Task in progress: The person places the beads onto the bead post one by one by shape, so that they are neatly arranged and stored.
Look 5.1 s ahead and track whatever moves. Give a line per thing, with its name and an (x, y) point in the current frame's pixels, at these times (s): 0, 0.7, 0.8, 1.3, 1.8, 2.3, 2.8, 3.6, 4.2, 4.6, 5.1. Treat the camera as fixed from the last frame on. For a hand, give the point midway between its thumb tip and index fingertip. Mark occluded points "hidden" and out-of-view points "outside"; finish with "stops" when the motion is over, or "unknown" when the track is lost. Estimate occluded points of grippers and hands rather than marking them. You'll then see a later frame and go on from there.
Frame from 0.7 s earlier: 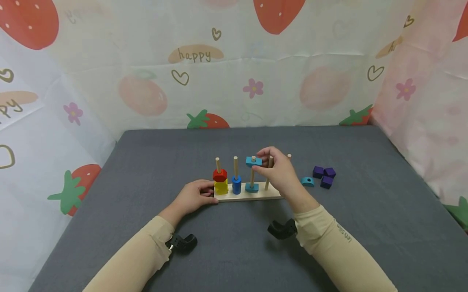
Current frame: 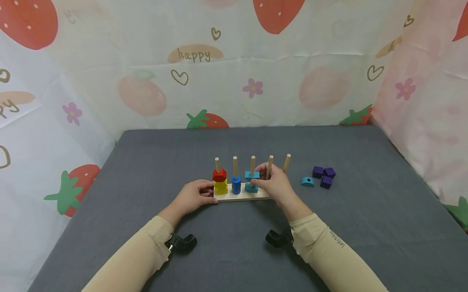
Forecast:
right hand: (250, 174) (249, 180) (249, 181) (251, 176) (255, 161) (265, 150) (291, 148) (298, 172) (296, 180) (296, 180) (298, 167)

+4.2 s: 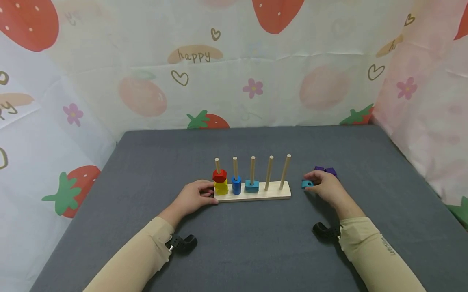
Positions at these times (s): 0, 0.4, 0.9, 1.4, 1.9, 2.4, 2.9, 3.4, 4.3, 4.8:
teal semicircular wooden bead: (308, 185) (307, 185) (307, 174) (306, 154) (293, 141) (270, 145) (257, 149) (254, 153) (253, 159) (253, 160)
right hand: (297, 180) (297, 180) (298, 167) (296, 150) (285, 138) (265, 144) (252, 149) (249, 153) (250, 159) (251, 162)

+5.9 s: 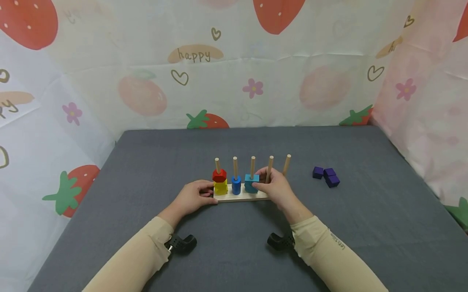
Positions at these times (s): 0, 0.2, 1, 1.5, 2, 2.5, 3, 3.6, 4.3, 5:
purple square wooden bead: (333, 181) (333, 181) (333, 181) (333, 181) (333, 181) (333, 181) (333, 181) (332, 179) (328, 178) (311, 160)
right hand: (250, 177) (250, 178) (252, 171) (261, 162) (279, 154) (307, 157) (323, 166) (322, 176) (317, 177) (301, 159)

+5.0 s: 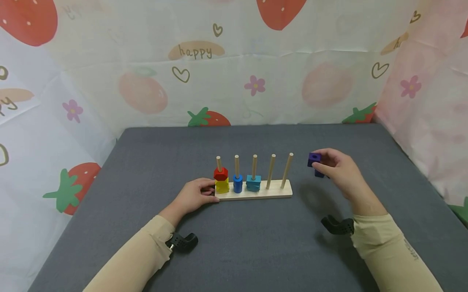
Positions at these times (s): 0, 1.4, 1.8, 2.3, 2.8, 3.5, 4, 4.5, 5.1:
purple square wooden bead: (314, 160) (273, 156) (273, 162) (271, 173) (269, 182) (268, 186) stops
right hand: (303, 157) (268, 157) (268, 162) (267, 173) (267, 180) (266, 183) (270, 177) (295, 164) (321, 162)

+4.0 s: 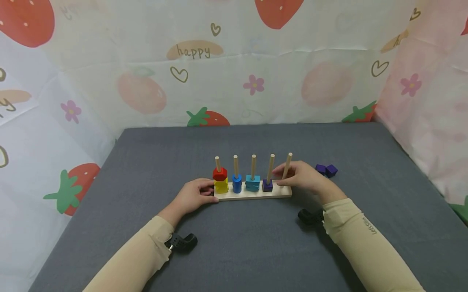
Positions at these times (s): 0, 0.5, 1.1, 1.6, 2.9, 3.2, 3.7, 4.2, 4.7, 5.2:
purple square wooden bead: (331, 170) (331, 170) (331, 170) (331, 170) (328, 167) (324, 161) (314, 147) (297, 141) (278, 149) (273, 153)
right hand: (269, 176) (295, 163) (320, 161) (319, 166) (317, 160) (312, 159) (303, 148) (288, 144) (271, 149) (266, 154)

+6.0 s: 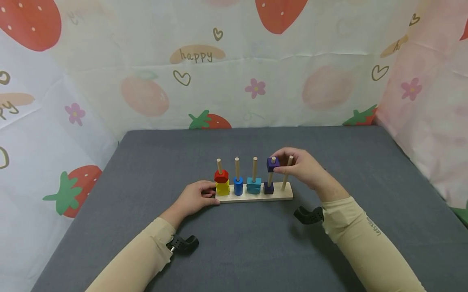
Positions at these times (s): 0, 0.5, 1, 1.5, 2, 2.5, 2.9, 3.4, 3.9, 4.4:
purple square wooden bead: (273, 164) (271, 175) (270, 182) stops
purple square wooden bead: (320, 173) (320, 173) (320, 173) (320, 173) (320, 173) (321, 174) (323, 175) (320, 175) (313, 155) (296, 140)
right hand: (267, 164) (266, 175) (266, 183) (282, 173) (303, 166) (311, 170) (311, 174) (309, 173) (301, 156) (287, 142)

